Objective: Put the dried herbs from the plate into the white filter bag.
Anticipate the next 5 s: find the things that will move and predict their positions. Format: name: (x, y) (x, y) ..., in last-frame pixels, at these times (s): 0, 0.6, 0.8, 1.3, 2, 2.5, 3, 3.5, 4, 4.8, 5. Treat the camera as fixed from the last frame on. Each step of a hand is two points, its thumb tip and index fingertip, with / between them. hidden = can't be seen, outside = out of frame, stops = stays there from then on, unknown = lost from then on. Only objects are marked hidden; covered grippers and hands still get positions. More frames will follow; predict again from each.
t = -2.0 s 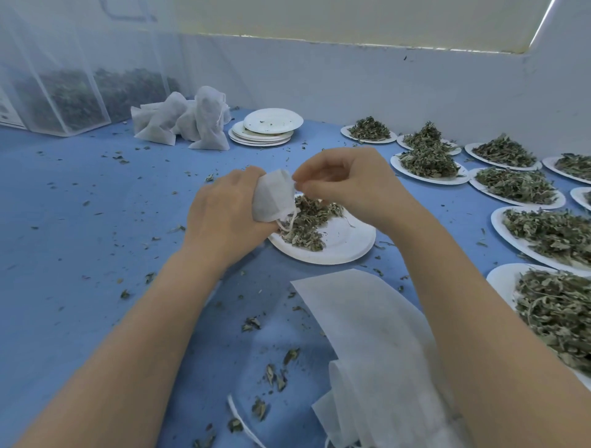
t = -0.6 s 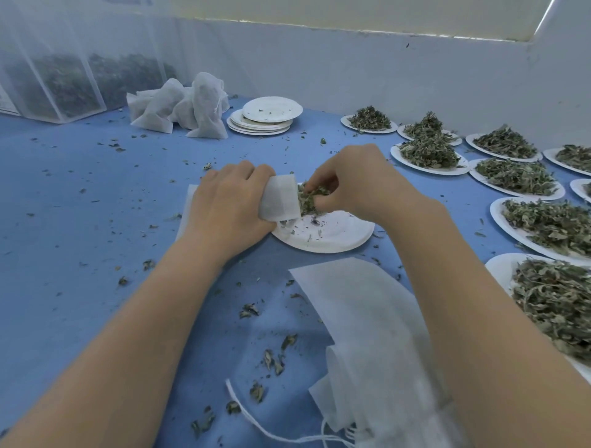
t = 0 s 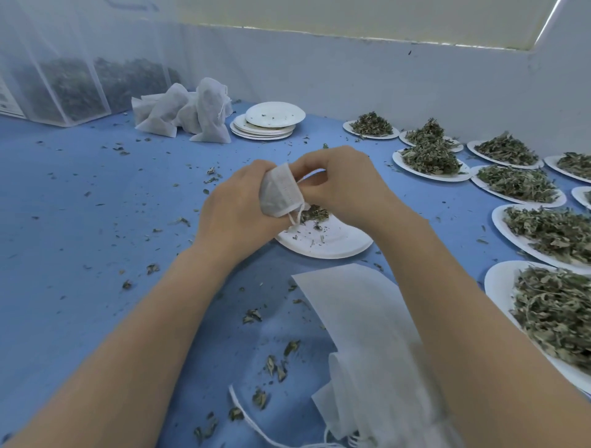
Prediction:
white filter bag: (279, 191) (284, 192) (274, 185) (266, 183) (273, 195) (279, 194) (278, 192) (275, 191) (266, 186) (269, 196) (272, 194)
left hand: (299, 210)/(279, 172) (284, 218)/(276, 165) (257, 207)/(254, 166) (254, 206)/(247, 164) (252, 212)/(253, 178) (275, 216)/(271, 176) (276, 216)/(271, 177) (271, 215)/(265, 176) (258, 210)/(249, 172) (249, 211)/(247, 178) (260, 214)/(255, 178)
right hand: (291, 187)/(281, 183) (297, 192)/(283, 197) (317, 169)/(305, 161) (338, 198)/(321, 193) (332, 181)/(324, 187) (284, 193)/(272, 190) (298, 185)/(281, 180) (297, 186)/(286, 176) (340, 207)/(304, 201) (325, 190)/(317, 191) (300, 197)/(287, 190)

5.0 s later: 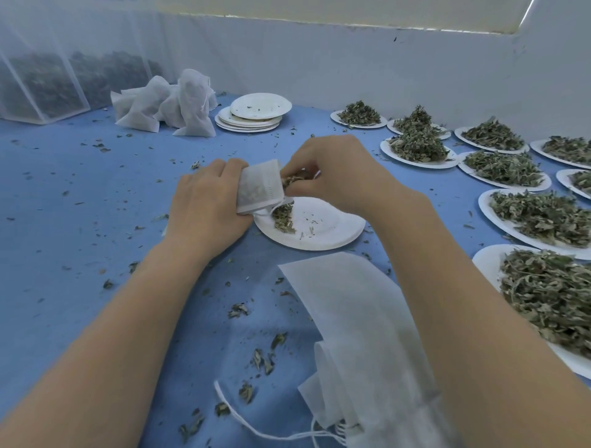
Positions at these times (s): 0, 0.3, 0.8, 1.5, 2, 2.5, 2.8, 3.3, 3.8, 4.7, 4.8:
white filter bag: (258, 187) (255, 182) (259, 184) (252, 179) (235, 173) (233, 174) (233, 174) (237, 177) (252, 187) (246, 180) (245, 180)
small heap of dried herbs: (283, 217) (283, 217) (283, 217) (283, 217) (283, 217) (285, 219) (292, 223) (290, 212) (296, 171) hidden hidden
left hand: (245, 207)/(240, 171) (259, 202)/(249, 164) (275, 197)/(259, 160) (271, 206)/(252, 149) (234, 196)/(218, 158) (236, 196)/(218, 164) (238, 195)/(220, 166) (239, 197)/(223, 167) (254, 208)/(242, 174) (260, 202)/(248, 173) (259, 201)/(249, 172)
right hand: (284, 188)/(271, 181) (277, 192)/(257, 165) (263, 179)/(256, 179) (251, 186)/(248, 198) (297, 195)/(268, 185) (303, 205)/(266, 195) (290, 201)/(269, 195) (281, 222)/(278, 223) (283, 181)/(267, 179) (273, 172)/(255, 170) (284, 177)/(251, 179)

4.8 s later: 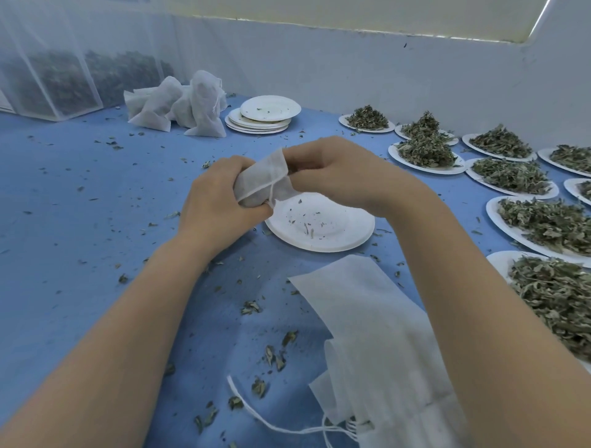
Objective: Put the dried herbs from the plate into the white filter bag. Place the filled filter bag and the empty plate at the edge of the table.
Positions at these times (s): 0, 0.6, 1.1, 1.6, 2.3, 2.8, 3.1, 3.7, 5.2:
white filter bag: (260, 180) (262, 182) (257, 181) (259, 182) (225, 100) (215, 98) (229, 100) (217, 114) (217, 114)
white paper plate: (319, 220) (319, 220) (316, 215) (317, 217) (280, 120) (256, 101) (266, 101) (269, 106) (269, 106)
paper plate of dried herbs: (427, 156) (427, 156) (427, 156) (427, 156) (427, 156) (427, 156) (427, 156) (427, 156) (396, 157)
left hand: (271, 202)/(262, 173) (273, 202)/(262, 171) (257, 203)/(243, 173) (252, 208)/(241, 176) (234, 133)/(203, 114) (219, 121)/(200, 101) (229, 121)/(210, 97) (359, 144)/(355, 131) (366, 162)/(363, 144)
right hand: (297, 179)/(265, 180) (285, 179)/(253, 175) (289, 240)/(338, 179) (287, 249)/(337, 192) (252, 145)/(310, 122) (237, 117)/(276, 88) (256, 120)/(269, 103) (361, 137)/(363, 129) (383, 190)/(432, 137)

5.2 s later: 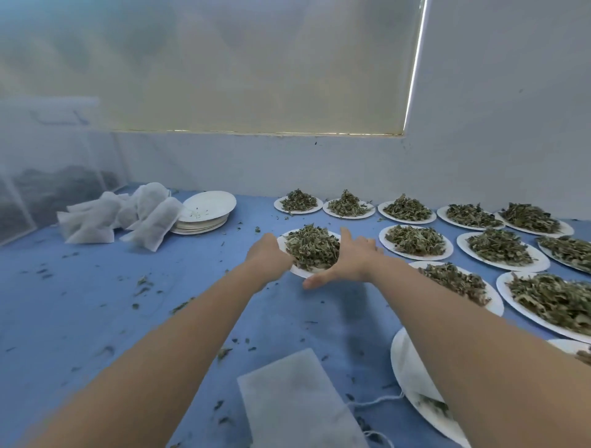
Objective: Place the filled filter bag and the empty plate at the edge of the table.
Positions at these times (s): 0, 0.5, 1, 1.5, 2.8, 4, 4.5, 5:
paper plate of dried herbs: (312, 250) (228, 315) (219, 340) stops
white filter bag: (420, 369) (420, 369) (420, 369) (439, 372) (345, 339) (226, 311) (217, 317) (207, 317)
left hand: (287, 259)/(283, 242) (205, 333)/(205, 319) (279, 325)/(283, 303) (414, 357)/(405, 328) (299, 287)/(300, 298) (200, 226)/(202, 235) (234, 233)/(234, 232) (244, 233)/(242, 235)
right hand: (303, 285)/(340, 226) (221, 357)/(270, 270) (284, 330)/(293, 282) (410, 381)/(417, 322) (335, 261)/(328, 266) (234, 240)/(229, 240) (215, 258)/(235, 276) (218, 256)/(229, 276)

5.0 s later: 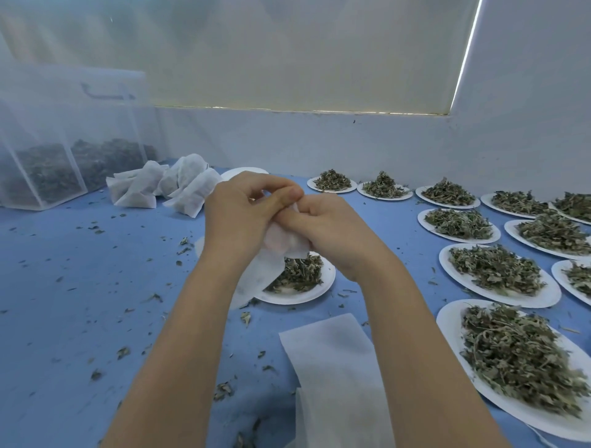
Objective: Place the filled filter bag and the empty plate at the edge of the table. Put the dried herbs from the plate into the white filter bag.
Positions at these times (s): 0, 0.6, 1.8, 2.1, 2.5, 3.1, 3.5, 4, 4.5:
white filter bag: (264, 259) (290, 236) (244, 266) (243, 266) (245, 264) (248, 257) (251, 263) (249, 268) (253, 264)
left hand: (298, 186)/(298, 185) (297, 260)/(314, 201) (236, 279)/(241, 244) (236, 279)/(240, 246) (247, 278)/(244, 245) (262, 264)/(255, 239) (259, 278)/(249, 238) (258, 284)/(253, 243) (264, 278)/(261, 243)
right hand: (270, 208)/(278, 230) (291, 211)/(266, 206) (277, 263)/(272, 254) (280, 246)/(280, 241) (262, 260)/(257, 249) (265, 253)/(265, 233) (268, 253)/(268, 236) (281, 251)/(272, 253) (264, 253)/(255, 249)

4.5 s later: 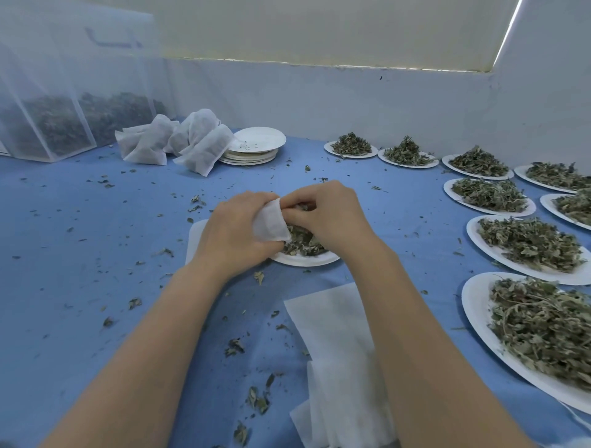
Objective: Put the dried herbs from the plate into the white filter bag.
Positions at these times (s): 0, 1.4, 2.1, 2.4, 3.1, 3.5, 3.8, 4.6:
white filter bag: (268, 222) (263, 210) (264, 214) (260, 212) (250, 212) (250, 217) (249, 218) (267, 218)
left hand: (279, 239)/(277, 201) (286, 219)/(279, 191) (286, 234)/(277, 189) (260, 230)/(261, 195) (251, 224)/(244, 201) (249, 228)/(243, 205) (249, 229)/(243, 208) (269, 227)/(260, 205)
right hand: (280, 212)/(271, 206) (283, 204)/(279, 195) (269, 219)/(255, 221) (267, 215)/(256, 210) (278, 228)/(285, 218) (294, 212)/(288, 215) (288, 239)/(286, 232) (271, 219)/(263, 218)

